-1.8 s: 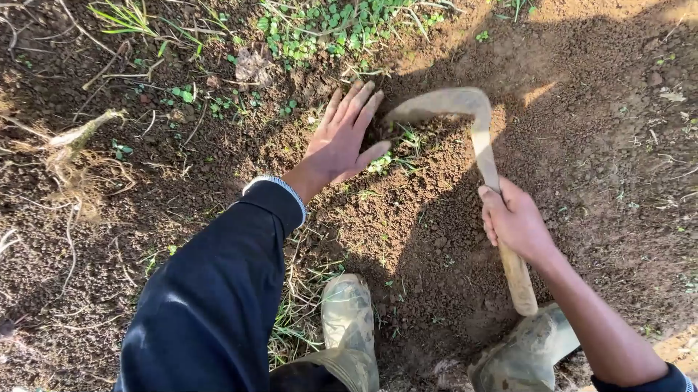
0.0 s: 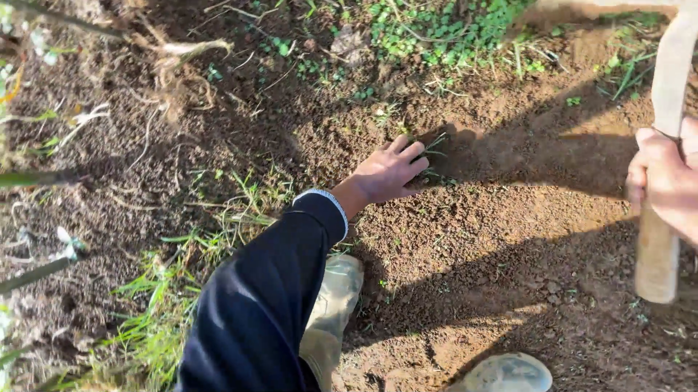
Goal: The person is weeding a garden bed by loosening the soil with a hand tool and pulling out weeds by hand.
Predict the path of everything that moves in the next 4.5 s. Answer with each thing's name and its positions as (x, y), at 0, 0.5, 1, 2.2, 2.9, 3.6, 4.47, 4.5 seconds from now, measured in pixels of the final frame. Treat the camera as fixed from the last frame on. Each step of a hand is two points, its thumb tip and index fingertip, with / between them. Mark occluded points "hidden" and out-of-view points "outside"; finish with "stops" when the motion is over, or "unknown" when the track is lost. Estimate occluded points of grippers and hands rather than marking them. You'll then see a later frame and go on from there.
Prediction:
curved sickle with wooden handle: (667, 103) outside outside (684, 166) (644, 173) (624, 161) (619, 181) (624, 177)
small bunch of green weeds: (429, 158) (285, 139) hidden hidden hidden hidden hidden hidden
left hand: (417, 192)/(422, 167) (317, 177)/(297, 158) (412, 168)/(434, 149) (568, 66)/(580, 56) (615, 77)/(625, 54) (598, 74)/(628, 52) (598, 75)/(620, 59) (596, 76)/(618, 60)

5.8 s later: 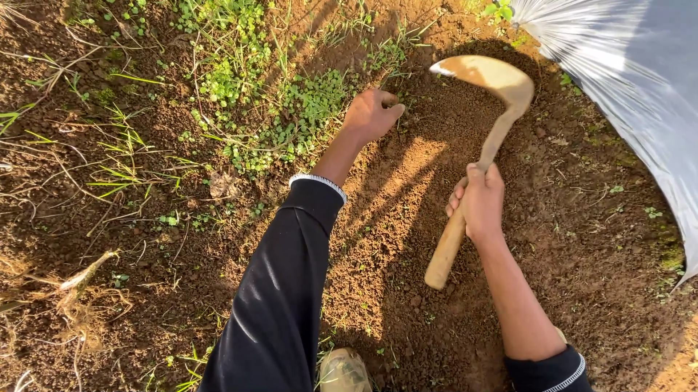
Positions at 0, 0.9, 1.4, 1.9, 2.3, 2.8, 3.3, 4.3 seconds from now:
curved sickle with wooden handle: (489, 150) (466, 165) (465, 175) (482, 188) (470, 167) (472, 146) (481, 141) (545, 158)
left hand: (400, 114)/(399, 108) (393, 115)/(402, 89) (394, 131)/(411, 97) (376, 124)/(405, 107) (367, 125)/(375, 108) (368, 129)/(369, 118) (363, 125)/(365, 115) (409, 183)/(404, 163)
right hand: (468, 173)/(460, 167) (457, 184)/(450, 177) (452, 194)/(450, 187) (463, 208)/(456, 198) (457, 184)/(451, 179) (460, 163)/(451, 162) (467, 166)/(458, 167) (499, 75)/(508, 120)

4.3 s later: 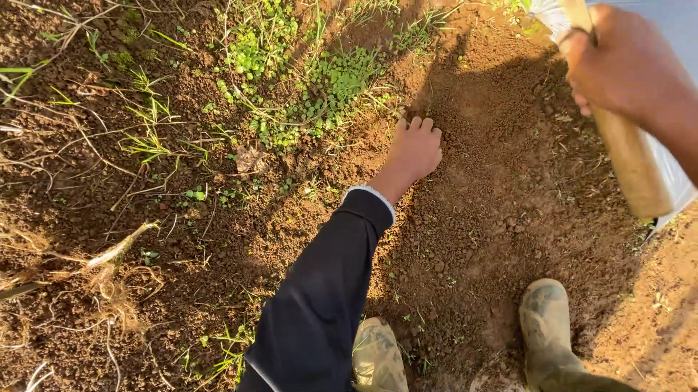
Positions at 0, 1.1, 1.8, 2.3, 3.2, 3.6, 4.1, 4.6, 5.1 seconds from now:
curved sickle with wooden handle: (605, 109) (499, 79) (502, 67) (503, 62) (533, 45) (506, 69) (533, 41) (535, 33) (519, 43)
left hand: (443, 151)/(435, 134) (415, 92)/(410, 59) (413, 87)/(401, 48) (409, 87)/(400, 48) (407, 89)/(400, 49) (419, 73)/(413, 40) (436, 28)/(433, 19) (408, 43)/(412, 38) (402, 52)/(400, 53)
right hand: (569, 38)/(571, 78) (486, 96)/(478, 100) (494, 82)/(481, 87) (498, 79)/(485, 81) (521, 66)/(507, 66) (501, 87)/(491, 86) (520, 62)/(508, 66) (521, 58)/(509, 58) (505, 65)/(491, 66)

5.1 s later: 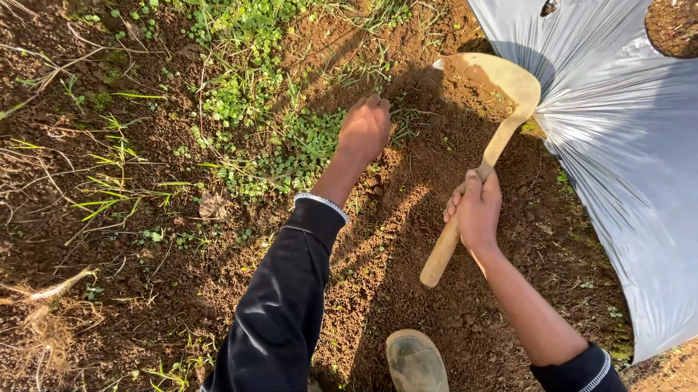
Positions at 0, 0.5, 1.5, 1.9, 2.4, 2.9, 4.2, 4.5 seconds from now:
curved sickle with wooden handle: (491, 155) (460, 163) (470, 161) (463, 158) (462, 157) (478, 181) (486, 179) (478, 183)
left hand: (379, 127)/(380, 125) (385, 130)/(381, 127) (379, 131)/(372, 114) (374, 129)/(367, 110) (374, 131)/(370, 112) (389, 144)/(394, 116) (391, 120)/(387, 124) (394, 126)/(392, 130)
right hand: (471, 176)/(461, 169) (454, 181)/(442, 180) (465, 177)/(455, 179) (459, 174)/(454, 172) (460, 177)/(455, 173) (478, 203)/(476, 192) (478, 198)/(470, 190) (470, 200)/(462, 194)

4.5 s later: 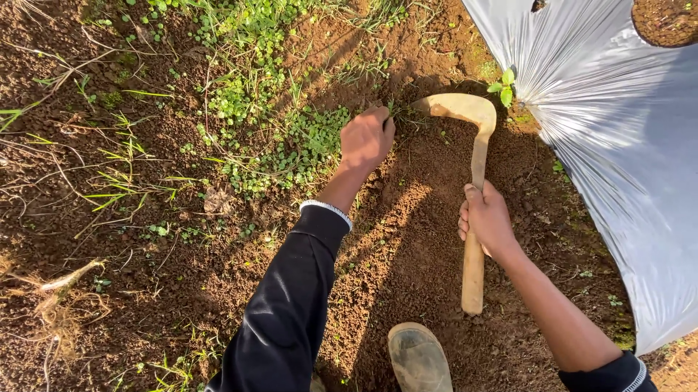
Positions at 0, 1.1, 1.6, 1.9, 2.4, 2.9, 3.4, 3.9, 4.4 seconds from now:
curved sickle with wooden handle: (478, 172) (493, 153) (491, 182) (493, 149) (457, 158) (446, 175) (441, 201) (448, 161) (425, 171)
tuft of thin grassy weeds: (399, 113) (385, 118) (386, 121) (394, 127) (348, 196) stops
left hand: (395, 119)/(393, 123) (379, 129)/(376, 130) (381, 133)/(381, 111) (391, 136)/(394, 130) (361, 127)/(357, 111) (357, 130)/(354, 111) (364, 131)/(365, 106) (360, 164)/(353, 166) (350, 149)/(337, 119)
right hand: (470, 189)/(462, 184) (479, 172)/(469, 168) (484, 199)/(477, 197) (479, 168)/(467, 170) (454, 174)/(443, 178) (441, 189)/(433, 197) (442, 217)/(437, 214) (444, 178)/(437, 190) (421, 184)/(412, 193)

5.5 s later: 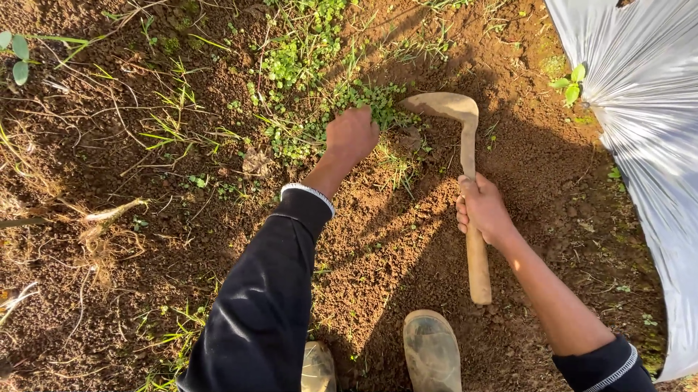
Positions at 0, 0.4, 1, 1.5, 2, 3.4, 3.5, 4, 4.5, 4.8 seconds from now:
curved sickle with wooden handle: (468, 163) (463, 163) (459, 156) (461, 165) (484, 210) (472, 173) (492, 157) (488, 161) (496, 155) (480, 168)
left hand: (373, 126)/(366, 122) (372, 122)/(368, 129) (371, 122)/(368, 133) (367, 124)/(363, 135) (391, 127)/(396, 104) (382, 129)/(381, 127) (379, 126)/(377, 126) (408, 135)/(391, 125) (389, 131)/(390, 132) (385, 126)/(388, 130)
right hand: (463, 178)/(454, 181) (461, 179)/(454, 179) (458, 172)/(451, 172) (456, 181)/(451, 190) (485, 228)/(481, 223) (472, 186)/(461, 191) (483, 176)/(471, 179) (481, 177)/(472, 182) (484, 172)/(474, 177) (476, 184)/(469, 192)

